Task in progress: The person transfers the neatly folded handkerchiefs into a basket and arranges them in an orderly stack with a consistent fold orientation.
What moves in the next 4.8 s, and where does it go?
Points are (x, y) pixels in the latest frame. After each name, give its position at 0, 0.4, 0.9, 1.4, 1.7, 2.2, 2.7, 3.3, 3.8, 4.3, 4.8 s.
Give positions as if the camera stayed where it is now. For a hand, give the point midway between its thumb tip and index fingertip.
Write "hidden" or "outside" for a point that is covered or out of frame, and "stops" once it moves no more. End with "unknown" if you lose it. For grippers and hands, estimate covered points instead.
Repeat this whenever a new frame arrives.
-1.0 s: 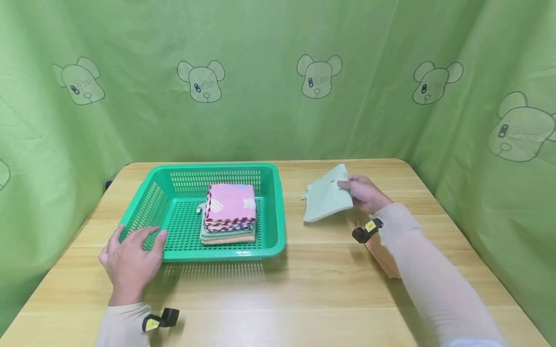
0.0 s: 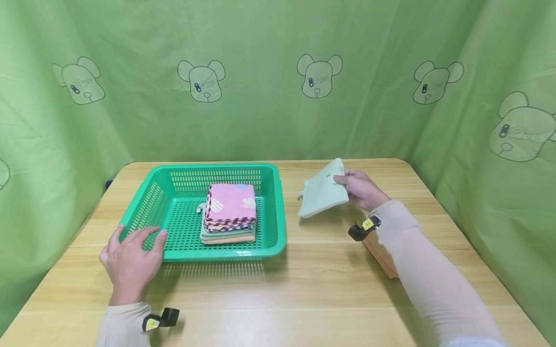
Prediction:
light green folded handkerchief: (324, 190) (321, 186) (320, 182) (318, 177) (317, 174) (315, 169) (311, 165) (299, 167) (288, 169) (278, 171) (268, 173)
right hand: (345, 176) (344, 172) (343, 167) (341, 162) (341, 158) (339, 153) (335, 148) (323, 149) (311, 152) (301, 153) (291, 153)

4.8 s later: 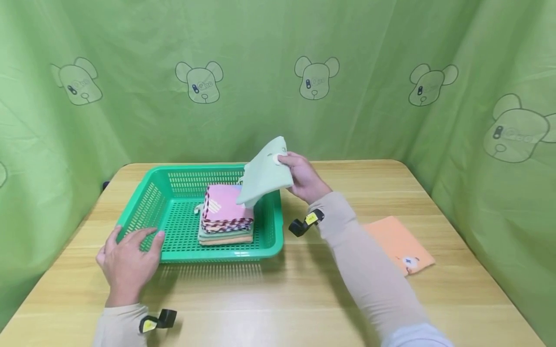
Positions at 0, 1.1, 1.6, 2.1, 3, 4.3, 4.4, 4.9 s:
light green folded handkerchief: (266, 173) (247, 179) (241, 182) (230, 182) (227, 199) stops
right hand: (288, 154) (269, 159) (263, 160) (253, 162) (255, 187) (256, 193) (258, 191) (262, 192)

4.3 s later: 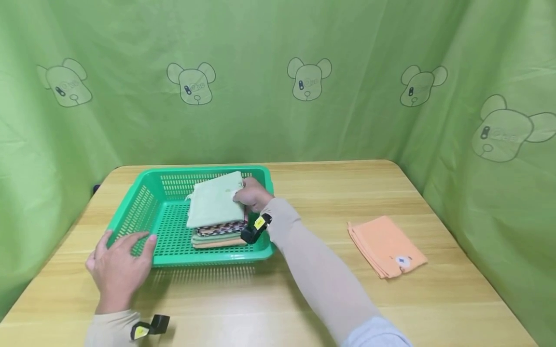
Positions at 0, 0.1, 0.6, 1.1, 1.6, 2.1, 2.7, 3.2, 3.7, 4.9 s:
right hand: (250, 194) (252, 192) (256, 193) (259, 187) (261, 180) (260, 172) (276, 162) (314, 172) (349, 187) (399, 226)

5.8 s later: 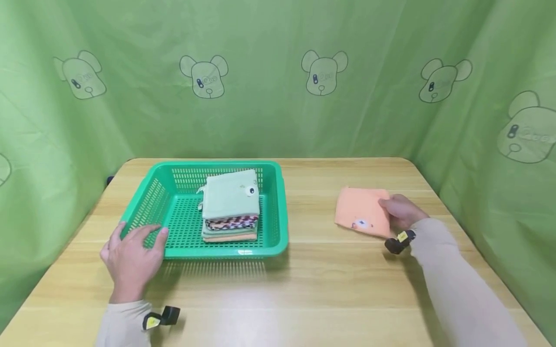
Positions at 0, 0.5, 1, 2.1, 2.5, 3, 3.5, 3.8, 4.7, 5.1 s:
orange folded handkerchief with bear face: (363, 211) (356, 202) (361, 198) (356, 185) (352, 179) (346, 177) (341, 174) (336, 172) (313, 169) (299, 173)
right hand: (389, 204) (381, 192) (386, 184) (377, 169) (373, 163) (364, 159) (356, 155) (350, 152) (329, 148) (319, 152)

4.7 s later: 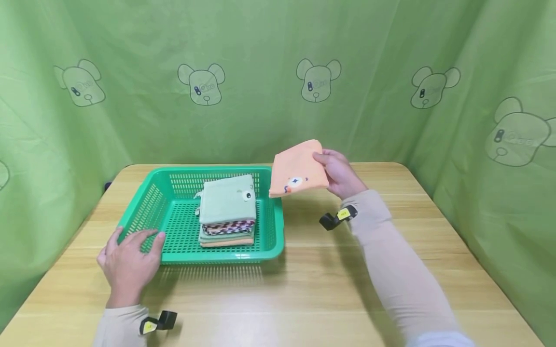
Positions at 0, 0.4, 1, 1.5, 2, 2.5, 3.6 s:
orange folded handkerchief with bear face: (298, 170) (288, 173) (273, 176) (258, 179) (240, 182) (231, 185) hidden
right hand: (323, 153) (313, 156) (298, 159) (285, 162) (267, 165) (259, 168) unknown

